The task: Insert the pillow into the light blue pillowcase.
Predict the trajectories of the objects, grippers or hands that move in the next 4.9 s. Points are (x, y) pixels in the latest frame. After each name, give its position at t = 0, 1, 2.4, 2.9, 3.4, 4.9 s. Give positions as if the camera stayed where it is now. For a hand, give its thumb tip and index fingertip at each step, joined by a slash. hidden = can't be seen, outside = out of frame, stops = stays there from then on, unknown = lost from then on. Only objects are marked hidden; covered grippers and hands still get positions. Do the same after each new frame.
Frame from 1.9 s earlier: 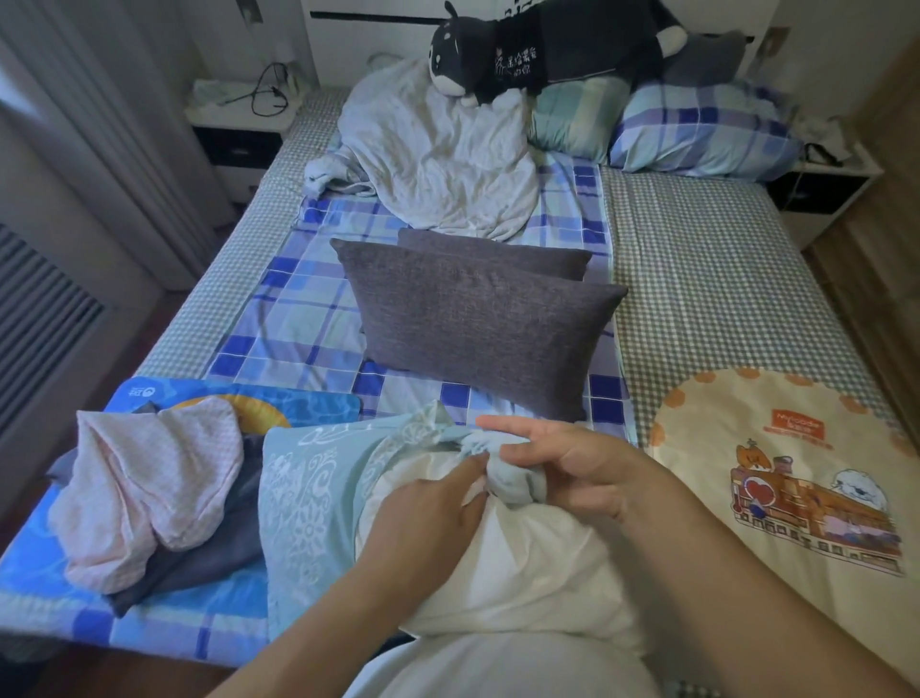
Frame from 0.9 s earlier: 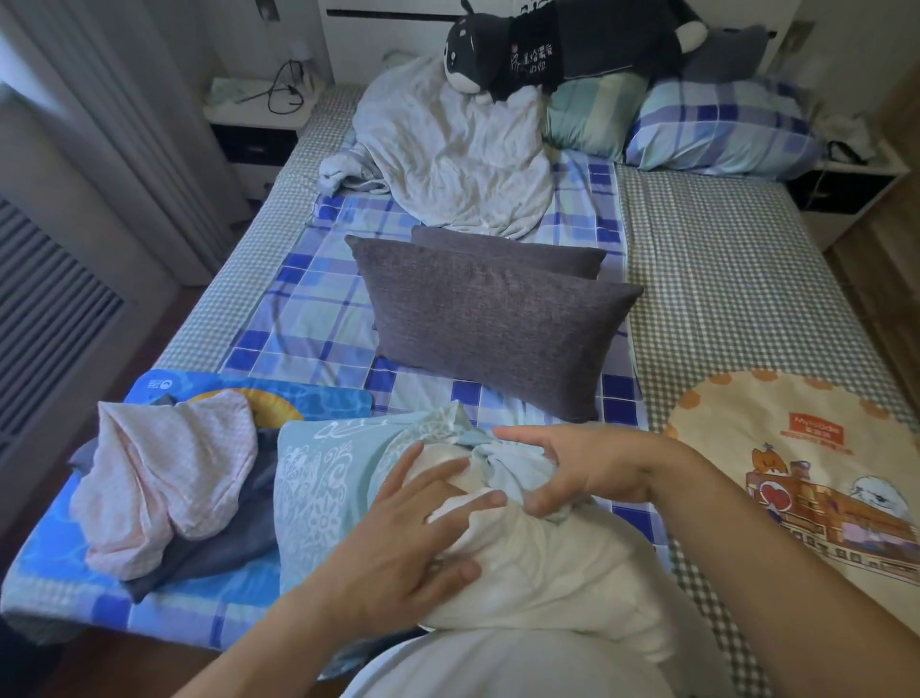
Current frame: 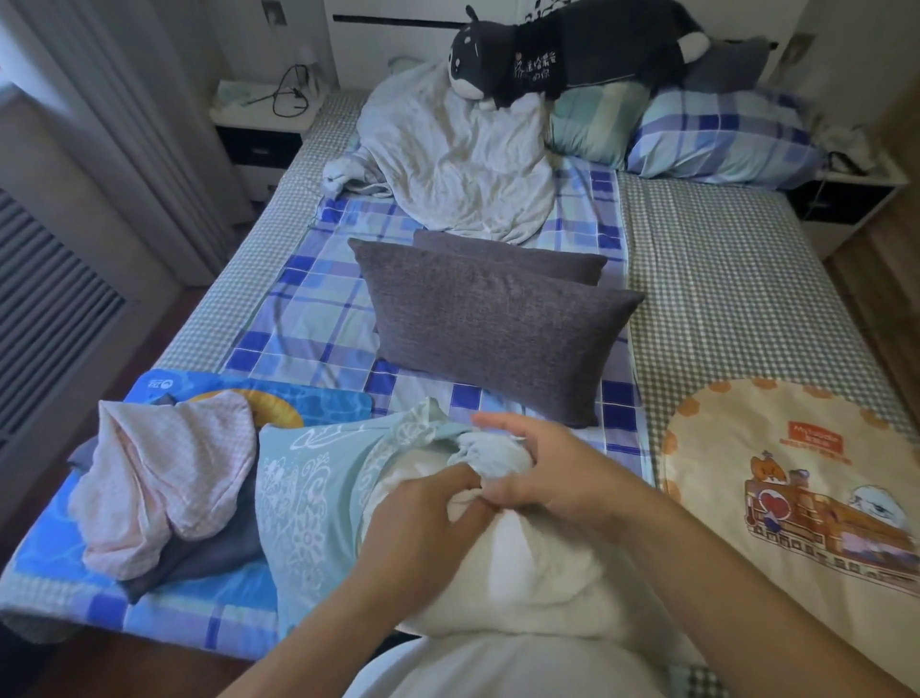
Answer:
white pillow: (510, 568) (541, 588) (507, 547) (515, 564) (549, 561) (507, 507)
light blue pillowcase: (333, 489) (333, 503) (331, 483) (356, 452) (407, 413) (499, 360)
left hand: (491, 495)/(485, 501) (456, 486)/(489, 474) (482, 480)/(499, 448) (575, 478)/(525, 451) (501, 460)/(506, 456) (468, 389)/(457, 389)
right hand: (485, 492)/(470, 416) (481, 499)/(488, 494) (541, 420)/(533, 437) (540, 428)/(539, 443) (546, 348)/(551, 360) (564, 297)/(570, 306)

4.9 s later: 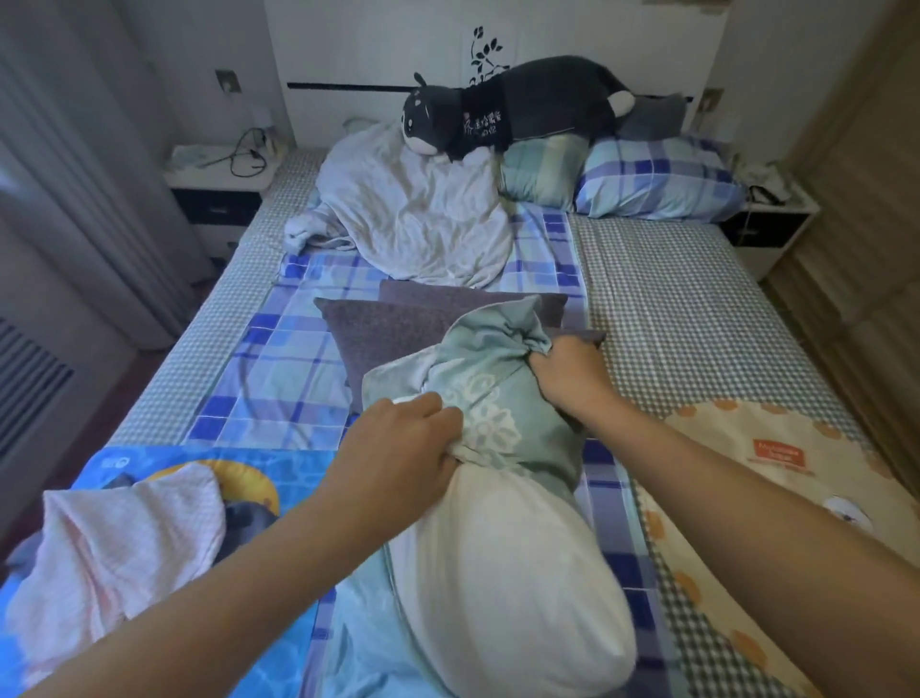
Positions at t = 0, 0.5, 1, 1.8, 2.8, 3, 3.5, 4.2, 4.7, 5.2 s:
white pillow: (496, 576) (545, 578) (546, 569) (504, 613) (437, 631) (442, 637) (437, 621) (424, 637) (448, 636) (444, 624)
light blue pillowcase: (474, 417) (498, 387) (477, 398) (361, 448) (287, 516) (286, 516) (295, 493) (273, 501) (304, 502) (310, 504)
left hand: (446, 455)/(435, 456) (539, 475)/(534, 470) (529, 480)/(488, 468) (490, 527)/(466, 526) (438, 485)/(472, 475) (494, 521)/(473, 539) (439, 461)/(432, 459) (441, 497)/(449, 470) (451, 497)/(460, 486) (432, 463)/(450, 467)
right hand: (530, 348)/(537, 355) (558, 455)/(565, 454) (616, 476)/(612, 463) (546, 458)/(555, 451) (480, 506)/(475, 521) (490, 497)/(481, 494) (470, 495)/(461, 501) (481, 507)/(452, 482) (484, 512)/(470, 440) (487, 498)/(438, 456)

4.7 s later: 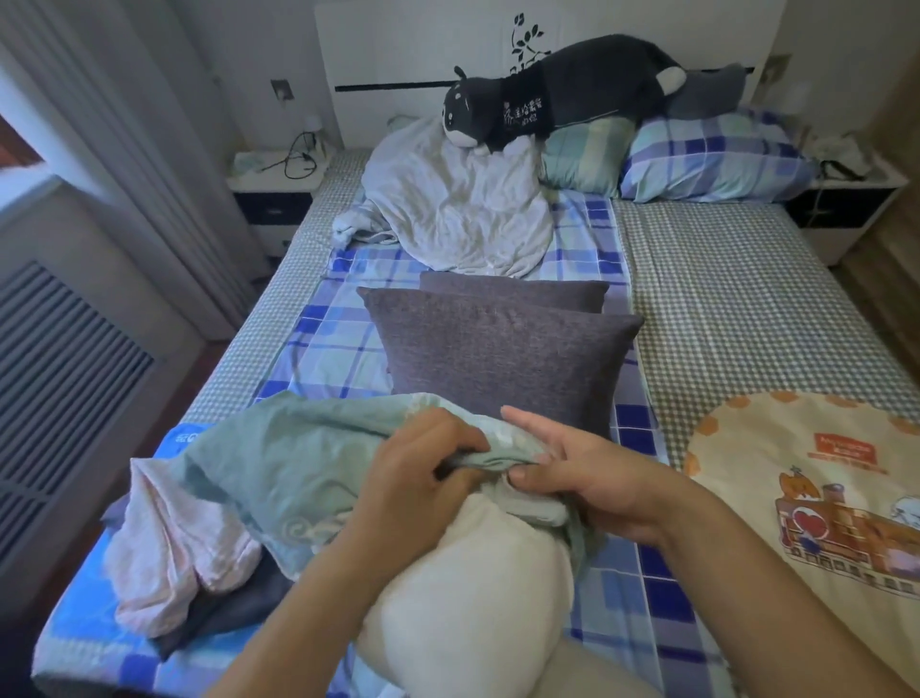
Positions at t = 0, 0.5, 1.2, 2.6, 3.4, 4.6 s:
white pillow: (467, 590) (464, 579) (433, 514) (462, 546) hidden hidden
light blue pillowcase: (338, 461) (344, 464) (346, 400) (437, 426) (529, 417) (643, 467)
left hand: (473, 463)/(480, 451) (457, 433)/(473, 437) (444, 482)/(430, 469) (425, 454)/(463, 427) (448, 370)/(463, 358) (530, 419)/(560, 369)
right hand: (505, 479)/(494, 413) (507, 464)/(461, 426) (471, 394)/(446, 346) (505, 465)/(487, 450) (636, 344)/(611, 345) (592, 549)/(614, 570)

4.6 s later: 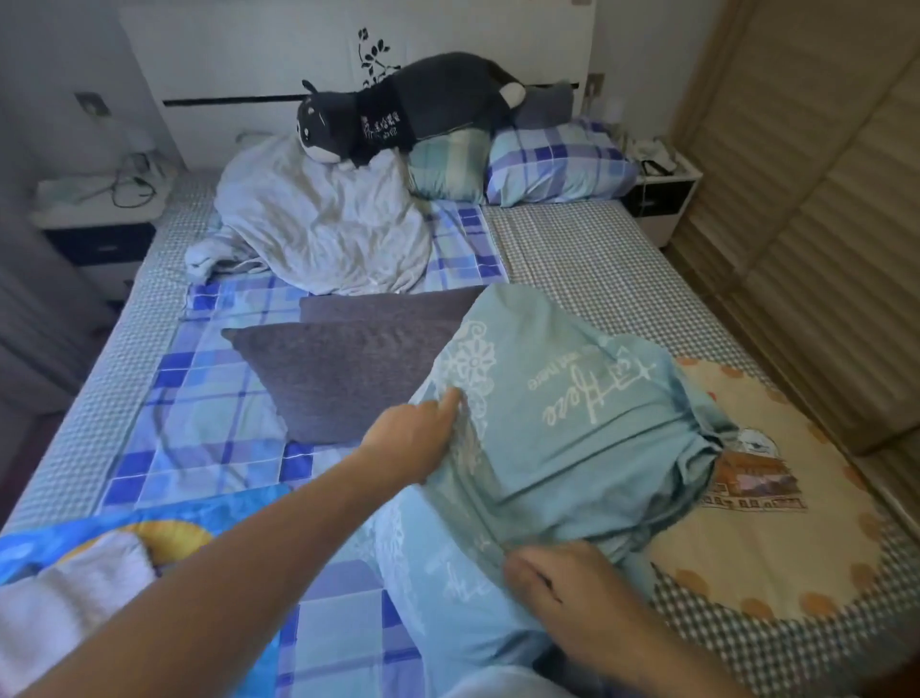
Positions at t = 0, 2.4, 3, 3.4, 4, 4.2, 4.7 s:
light blue pillowcase: (539, 468) (472, 505) (509, 475) (499, 541) (477, 554) (464, 560) (470, 601)
left hand: (431, 441)/(451, 386) (467, 523)/(451, 501) (518, 286)/(504, 287) (509, 559)/(503, 528) (464, 506)/(460, 471) (463, 514)/(458, 480) (344, 645)/(353, 634)
right hand: (503, 566)/(527, 579) (570, 515)/(563, 461) (596, 554)/(584, 550) (607, 565)/(602, 545) (548, 493)/(559, 474) (544, 494)/(559, 484) (582, 697)/(572, 688)

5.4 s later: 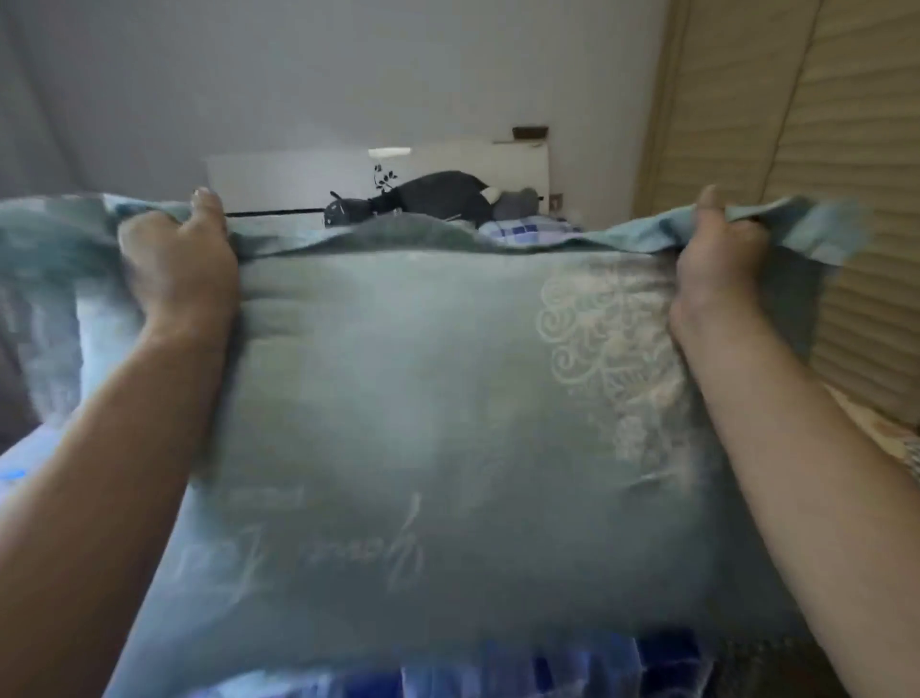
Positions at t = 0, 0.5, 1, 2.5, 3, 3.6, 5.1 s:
light blue pillowcase: (446, 439) (467, 519) (468, 530) (464, 541) (462, 540) (469, 554) (444, 567)
left hand: (199, 183)/(216, 239) (441, 470)/(424, 434) (434, 491)/(417, 469) (503, 494)/(501, 465) (502, 475)/(496, 473) (495, 488)/(494, 493) (279, 538)/(259, 525)
right hand: (716, 181)/(689, 208) (417, 418)/(415, 389) (530, 374)/(530, 363) (595, 446)/(601, 456) (616, 456)/(622, 463) (601, 473)/(602, 474) (537, 468)/(553, 452)

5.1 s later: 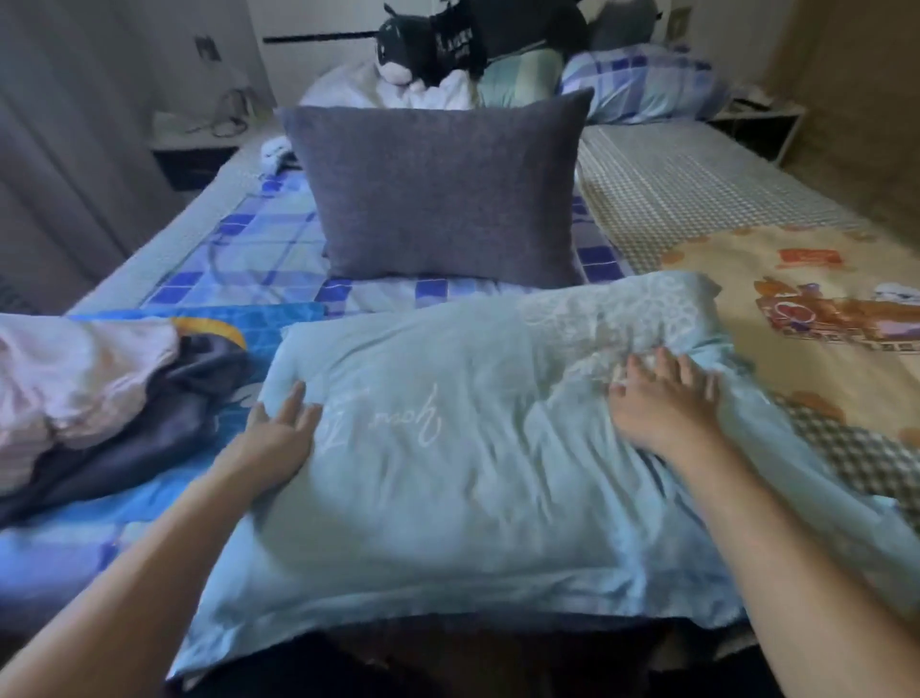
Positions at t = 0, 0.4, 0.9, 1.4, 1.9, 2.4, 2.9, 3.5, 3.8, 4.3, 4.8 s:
light blue pillowcase: (489, 461) (515, 441) (467, 448) (454, 447) (452, 472) (519, 433) (494, 448) (503, 461) (492, 448) (496, 438) (494, 437)
left hand: (320, 411)/(302, 394) (373, 400)/(372, 381) (235, 415)/(258, 441) (149, 432)/(165, 462) (181, 540)/(164, 554) (367, 412)/(359, 400) (404, 295)/(390, 260) (485, 373)/(460, 339) (462, 374)/(440, 338) (448, 375)/(429, 344) (549, 417)/(534, 378)
right hand: (611, 372)/(630, 354) (511, 382)/(539, 350) (369, 345)/(384, 315) (355, 474)/(364, 417) (350, 493)/(385, 433) (395, 542)/(373, 474) (516, 348)/(546, 345) (597, 253)/(615, 217) (567, 352)/(584, 340) (713, 255)/(729, 264) (604, 397)/(620, 365)

